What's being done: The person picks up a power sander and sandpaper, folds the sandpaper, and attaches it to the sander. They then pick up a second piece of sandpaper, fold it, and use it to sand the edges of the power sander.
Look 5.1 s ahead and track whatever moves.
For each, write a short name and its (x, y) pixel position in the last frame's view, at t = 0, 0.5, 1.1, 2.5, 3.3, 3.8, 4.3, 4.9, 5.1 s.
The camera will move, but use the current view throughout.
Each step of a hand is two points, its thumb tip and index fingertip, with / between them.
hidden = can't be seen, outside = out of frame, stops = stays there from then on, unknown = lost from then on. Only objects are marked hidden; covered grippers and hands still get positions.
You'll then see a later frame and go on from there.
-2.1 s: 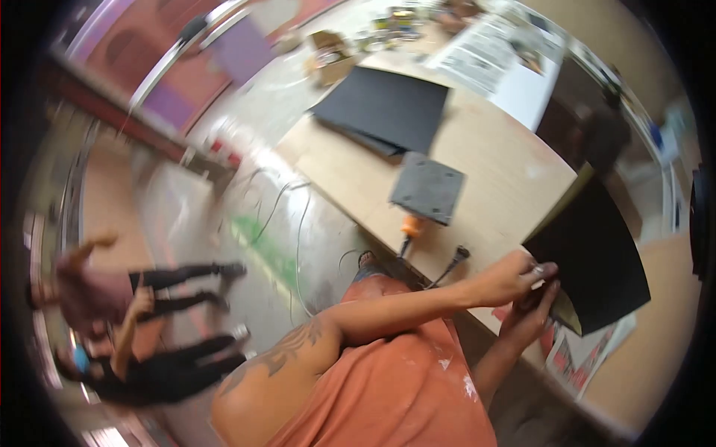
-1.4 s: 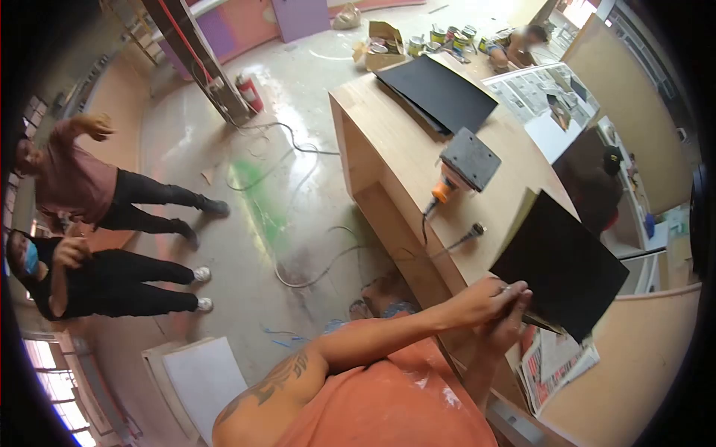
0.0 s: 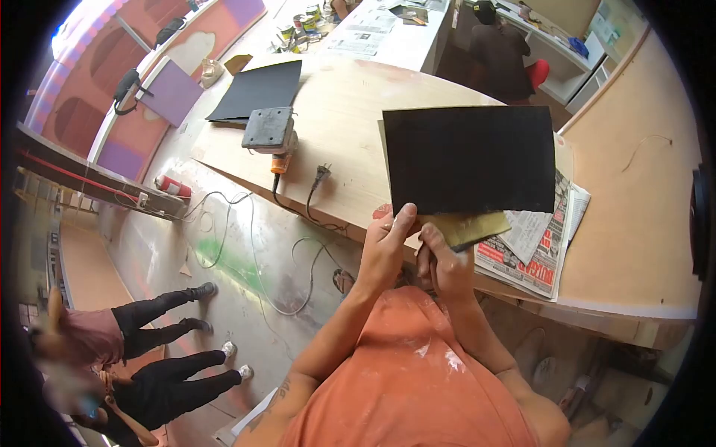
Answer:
black sandpaper sheet: (470, 160) (467, 152) (465, 148) (388, 188) (440, 212) (444, 220) (450, 234) (459, 224) (464, 219)
small olive-yellow sandpaper piece: (470, 227) (468, 220) (460, 219) (506, 192) stops
left hand: (408, 208)/(422, 229) (415, 204)/(424, 229) (398, 195)/(423, 208) (343, 159)/(346, 147) (391, 202)/(412, 196) (420, 205)/(423, 198) (429, 214)/(428, 213) (438, 205)/(440, 199) (446, 231)/(443, 219)
right hand: (429, 226)/(425, 231) (432, 223)/(425, 227) (422, 218)/(420, 224) (450, 249)/(443, 222) (463, 197)/(471, 184) (467, 212)/(469, 197) (467, 219)/(463, 214) (476, 213)/(474, 212) (487, 206)/(486, 204)

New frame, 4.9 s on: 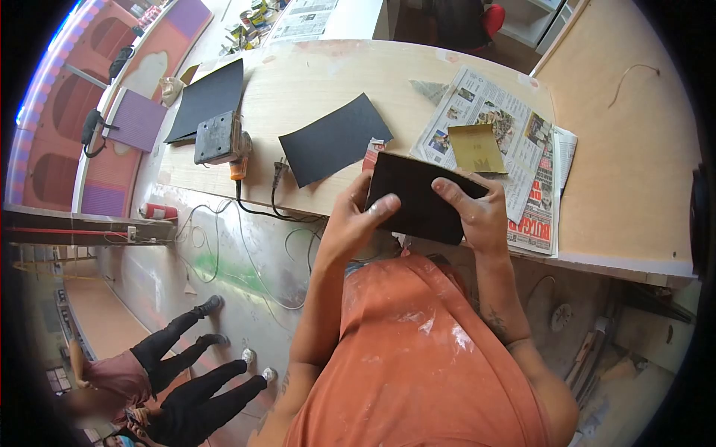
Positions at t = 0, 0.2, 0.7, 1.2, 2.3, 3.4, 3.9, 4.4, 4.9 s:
black sandpaper sheet: (421, 199) (426, 192) (434, 194) (447, 193) (445, 191) (434, 179) (421, 172) (418, 170) (412, 168)
left hand: (391, 183)/(394, 175) (408, 208)/(405, 195) (413, 205)/(410, 196) (406, 213)/(399, 225) (409, 210)/(409, 238) (423, 208)/(417, 225) (426, 214)/(418, 237) (429, 216)/(421, 242) (430, 225)/(427, 236)
right hand: (437, 183)/(437, 182) (448, 173)/(449, 171) (460, 175)/(458, 166) (475, 174)/(472, 170) (478, 174)/(470, 170) (468, 164)/(461, 162) (457, 156)/(453, 155) (455, 158)/(450, 156) (446, 155)/(445, 153)

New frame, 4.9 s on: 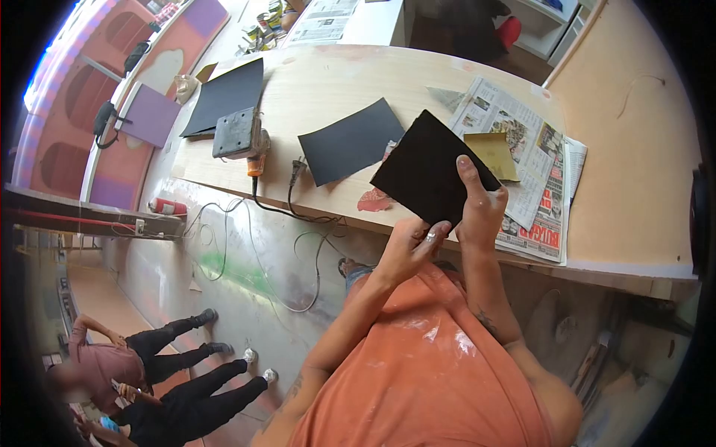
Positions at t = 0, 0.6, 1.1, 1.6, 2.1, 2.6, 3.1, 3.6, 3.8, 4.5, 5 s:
black sandpaper sheet: (431, 170) (331, 196) (264, 250) (292, 207) (318, 191) (343, 175) (339, 160) (344, 161) (364, 157) (367, 158) (382, 159)
black sandpaper sheet: (349, 141) (349, 141) (349, 141) (401, 117) (391, 177) (404, 191) (416, 158) (419, 163) (431, 150) (439, 145) (443, 149)
left hand: (445, 226)/(442, 237) (316, 222)/(323, 209) (260, 271)/(263, 257) (274, 224)/(286, 208) (294, 198)/(307, 182) (311, 177)/(324, 163) (311, 180)/(321, 163) (333, 177)/(332, 169) (349, 173)/(354, 167) (366, 187)/(366, 196) (378, 184)/(377, 200)
right hand: (464, 158)/(462, 156) (382, 171)/(373, 168) (326, 171)/(319, 183) (436, 185)/(435, 157) (460, 218)/(448, 187) (433, 228)/(424, 203) (409, 213)/(406, 215) (402, 221)/(401, 224) (409, 209)/(406, 216) (421, 210)/(418, 215) (413, 209)/(412, 218)

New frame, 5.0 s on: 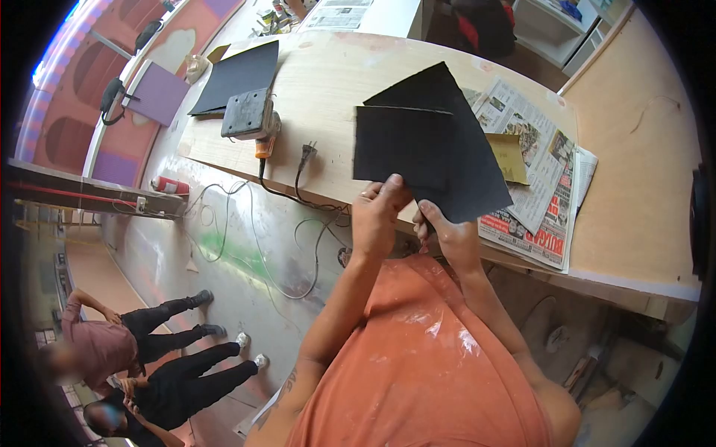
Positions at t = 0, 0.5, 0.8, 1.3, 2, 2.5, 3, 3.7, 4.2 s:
black sandpaper sheet: (402, 149) (426, 156) (431, 154) (439, 155) (441, 149) (462, 138) stops
black sandpaper sheet: (459, 145) (471, 130) (475, 126) (442, 209) (488, 186) (551, 145) (408, 169) (430, 174) (422, 193)
olive-backed sandpaper quarter: hidden hidden hidden hidden (365, 105) (345, 131) (379, 209) (401, 258) (403, 258)
left hand: (392, 175)/(389, 191) (413, 189)/(426, 205) (390, 174)/(410, 177) (391, 167)/(401, 188) (347, 123)/(353, 129) (313, 134)/(309, 125) (366, 140)/(393, 138) (427, 196)/(410, 160) (415, 193)/(401, 172)
right hand: (424, 203)/(423, 211) (436, 196)/(433, 204) (439, 194)/(434, 206) (424, 214)/(420, 222) (463, 229)/(456, 236) (525, 180)/(518, 188) (440, 221)/(431, 187) (445, 183)/(463, 149) (450, 176)/(446, 168)

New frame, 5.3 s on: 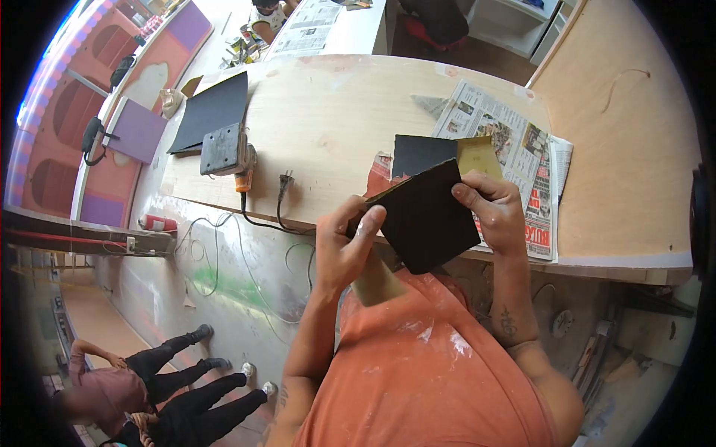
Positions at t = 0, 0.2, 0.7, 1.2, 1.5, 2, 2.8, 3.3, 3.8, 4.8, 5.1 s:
black sandpaper sheet: (425, 216) (431, 214) (430, 225) (438, 216) (441, 212) (428, 213) (424, 209) (423, 206) (421, 197) (421, 184) (422, 162)
olive-backed sandpaper quarter: (377, 282) (380, 269) (375, 270) (384, 280) (392, 276) (393, 284) (388, 301) (392, 298) (392, 292) (382, 298) (390, 294)
left hand: (382, 212)/(380, 217) (381, 203)/(373, 217) (373, 215)/(372, 234) (402, 215)/(393, 227) (404, 212)/(399, 217) (395, 218)/(394, 228) (402, 228)/(408, 236) (404, 236)/(404, 236) (395, 230)/(397, 230) (396, 223)/(404, 225) (384, 204)/(403, 209)
right hand: (454, 190)/(452, 186) (462, 189)/(459, 186) (457, 193)/(452, 190) (467, 187)/(465, 185) (471, 187)/(471, 184) (461, 189)/(460, 184) (460, 183)/(462, 178) (460, 179)/(464, 175) (462, 176)/(464, 170) (466, 158)/(456, 155) (468, 165)/(452, 159)

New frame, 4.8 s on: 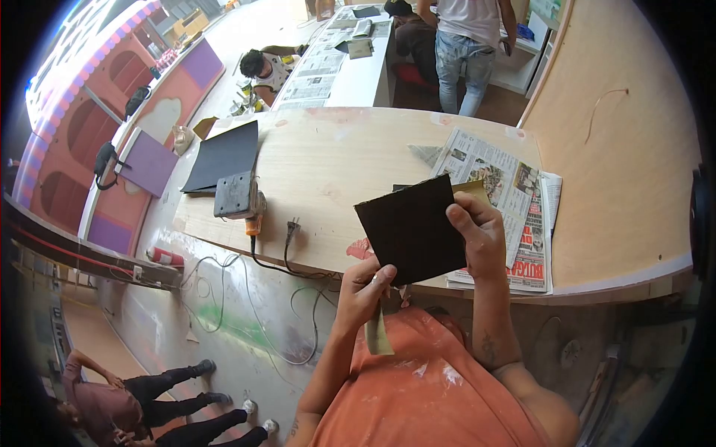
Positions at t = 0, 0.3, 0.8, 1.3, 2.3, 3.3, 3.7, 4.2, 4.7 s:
black sandpaper sheet: (412, 230) (413, 211) (330, 185) (384, 206) (360, 208) (369, 199) (377, 204) (360, 206) (349, 217)
olive-backed sandpaper quarter: (378, 332) (386, 328) (358, 164) (404, 167) hidden hidden hidden hidden hidden
olive-backed sandpaper quarter: hidden hidden (417, 259) (433, 243) (437, 214) (434, 225) (441, 222) (430, 231) (424, 231)
left hand: (390, 266)/(398, 267) (379, 249)/(397, 253) (318, 229)/(334, 217) (370, 242)/(382, 240) (365, 235)/(371, 244) (365, 225)/(375, 229) (375, 232)/(389, 243) (371, 240)/(383, 244) (349, 249)/(369, 242)
right hand: (449, 205)/(442, 203) (452, 211)/(439, 207) (430, 283)/(426, 263) (442, 250)/(431, 238) (420, 251)/(416, 252) (406, 258)/(404, 261) (406, 258)/(405, 258) (409, 268)/(407, 265) (408, 274)/(408, 266)

